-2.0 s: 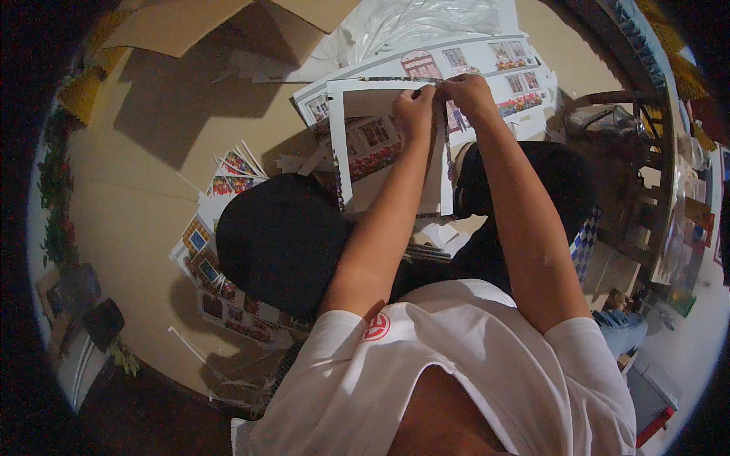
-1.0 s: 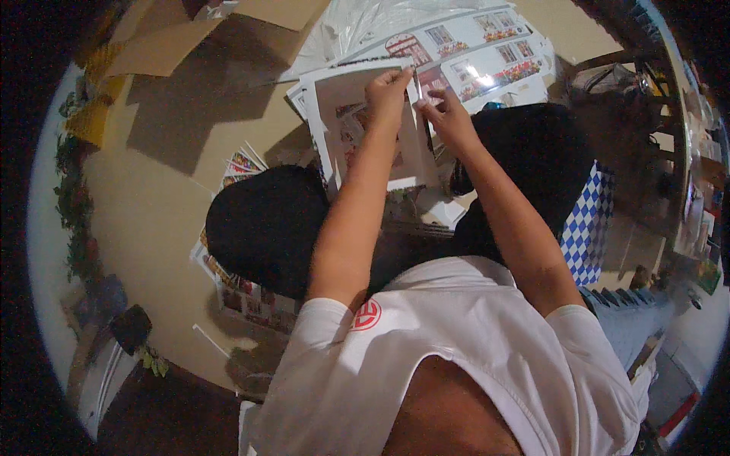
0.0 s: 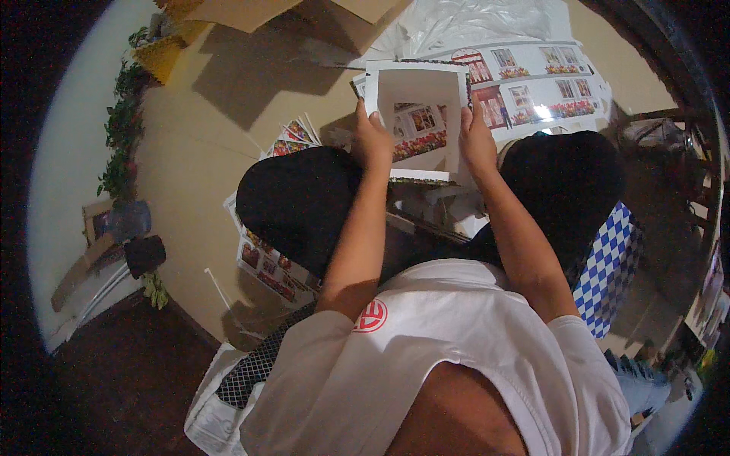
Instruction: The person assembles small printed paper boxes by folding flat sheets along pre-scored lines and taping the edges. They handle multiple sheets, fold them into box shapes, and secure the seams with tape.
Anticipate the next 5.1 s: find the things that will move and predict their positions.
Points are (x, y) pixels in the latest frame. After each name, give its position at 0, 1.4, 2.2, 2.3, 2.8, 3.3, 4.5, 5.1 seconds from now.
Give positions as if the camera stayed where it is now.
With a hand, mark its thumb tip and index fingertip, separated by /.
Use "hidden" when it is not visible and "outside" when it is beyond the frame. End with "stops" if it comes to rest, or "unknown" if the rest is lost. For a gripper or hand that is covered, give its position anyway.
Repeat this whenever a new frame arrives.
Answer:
assembled printed paper house box: (417, 123) (459, 73) (454, 107) (456, 104) (454, 102) (486, 69) outside (179, 139)
left hand: (375, 113)/(360, 98) (370, 115)/(379, 110) (437, 110)/(402, 113) (431, 110)/(401, 116) (415, 105)/(399, 110) (401, 93)/(396, 86) (230, 100)/(257, 69) (242, 184)/(251, 172)
right hand: (463, 111)/(476, 99) (561, 76)/(561, 55) (515, 100)/(524, 78) (523, 101)/(530, 86) (505, 106)/(510, 100) (529, 67)/(538, 74) unknown

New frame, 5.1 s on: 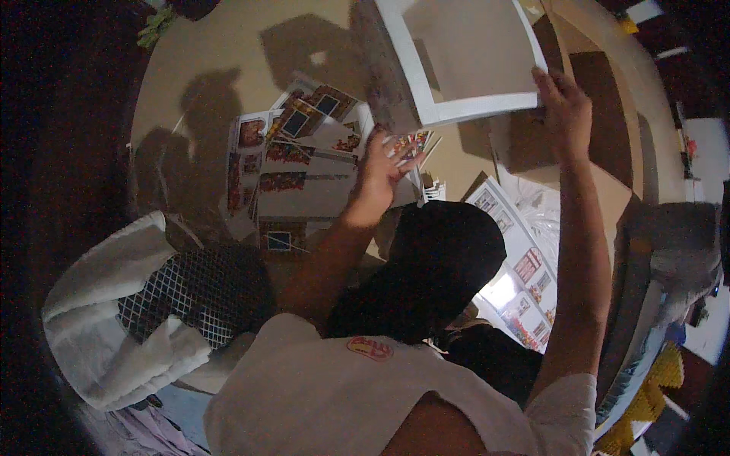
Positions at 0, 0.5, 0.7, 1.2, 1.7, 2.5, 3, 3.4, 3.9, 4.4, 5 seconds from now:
assembled printed paper house box: (456, 57) (500, 87) (480, 100) stops
left hand: (382, 132)/(390, 130) (457, 124)/(458, 124) (435, 157)/(439, 153) (418, 203)/(420, 193) (421, 202)/(420, 179) (405, 200)/(395, 178) (379, 202)/(380, 203) (369, 202)/(367, 199) (366, 199)/(369, 196) (348, 216)/(351, 213) (331, 217)/(338, 216)
right hand: (537, 74)/(543, 73) (531, 125)/(538, 113) (513, 125)/(518, 114) (459, 268)/(460, 267) (434, 282)/(432, 280) (450, 276)/(444, 279) (456, 276)/(452, 276) (457, 274)/(454, 275) (456, 276)/(454, 275) (456, 280)/(454, 280) (455, 283)/(454, 283)

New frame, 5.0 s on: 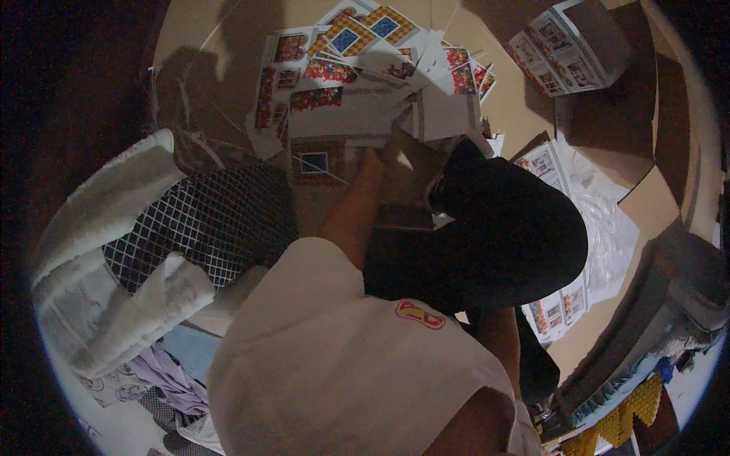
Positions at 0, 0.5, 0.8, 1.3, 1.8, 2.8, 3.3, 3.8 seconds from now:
small flower-printed paper cutout sheets: (336, 116) (330, 104) (327, 98) (315, 90) (294, 77) stops
left hand: (368, 143)/(375, 142) (354, 129)/(362, 128) (347, 122)/(355, 121) (337, 104)/(343, 102) (317, 87)/(324, 86) (437, 63)/(448, 66) (629, 276)/(632, 264) (576, 266)/(569, 252)
right hand: (490, 240)/(487, 239) (486, 238)/(483, 238) (484, 242)/(481, 242) (481, 246)/(477, 246) (477, 246)/(473, 247) (475, 246)/(473, 243) (478, 241)/(478, 240) (496, 265)/(494, 267)

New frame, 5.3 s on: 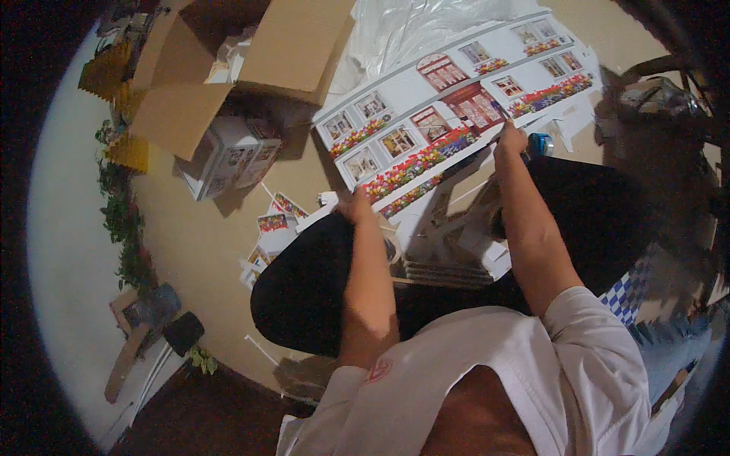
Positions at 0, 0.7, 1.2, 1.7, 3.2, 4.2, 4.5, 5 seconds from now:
long printed house facade sheet: (447, 98) (426, 129) (439, 98) (415, 159) (374, 278) (365, 250) (338, 257) (338, 274)
left hand: (353, 193)/(338, 201) (386, 231)/(385, 215) (419, 232)/(412, 212) (264, 204)/(253, 180) (321, 186)/(317, 168) (256, 192)/(246, 179) (227, 224)/(219, 215) (222, 312)/(213, 313)
right hand: (497, 117)/(497, 125) (518, 111)/(500, 106) (544, 149)/(526, 126) (552, 204)/(533, 175) (337, 243)/(339, 207) (383, 236)/(395, 223) (432, 288)/(428, 273) (430, 224)/(424, 226)

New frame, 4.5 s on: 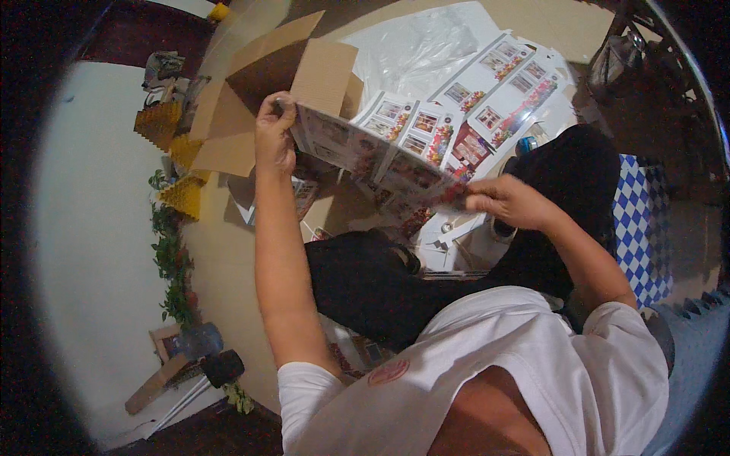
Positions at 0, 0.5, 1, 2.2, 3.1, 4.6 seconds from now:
long printed house facade sheet: (388, 160) (376, 186) (414, 130) (415, 181) (417, 227) (439, 172)
left hand: (292, 105)/(287, 96) (255, 170)/(243, 169) (271, 194)/(281, 187) (354, 127)/(347, 110) (362, 156)/(346, 117) (297, 263)/(290, 233)
right hand: (471, 199)/(462, 197) (456, 182)/(447, 186) (518, 90)/(511, 85) (481, 114)/(480, 74) (389, 200)/(378, 165) (513, 120)/(506, 106)

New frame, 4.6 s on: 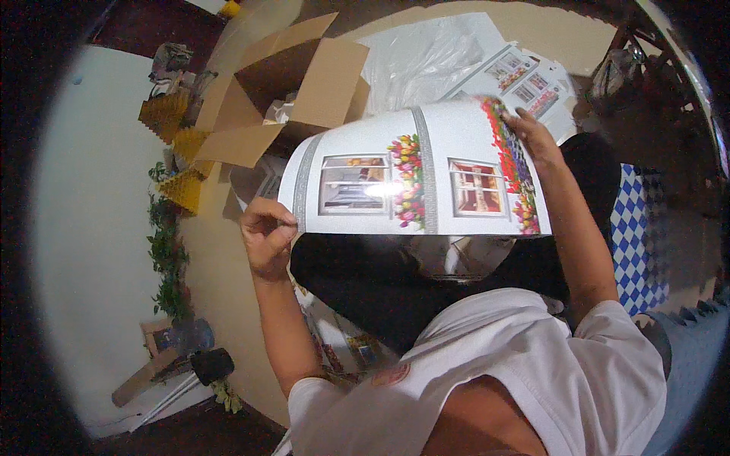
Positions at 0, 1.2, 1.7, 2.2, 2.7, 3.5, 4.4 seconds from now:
long printed house facade sheet: (422, 165) (420, 163) (419, 173) (415, 203) (383, 178) (417, 112) (421, 108)
left hand: (283, 237)/(280, 211) (348, 164)/(317, 120) (371, 162)/(341, 109) (370, 168)/(352, 132) (282, 168)/(266, 160) (281, 177)/(264, 140) (331, 23)/(341, 32)
right hand: (503, 118)/(500, 108) (509, 135)/(516, 101) (434, 175)/(421, 113) (425, 202)/(419, 174) (473, 158)/(468, 145) (536, 73)/(528, 56) (404, 1)/(407, 23)

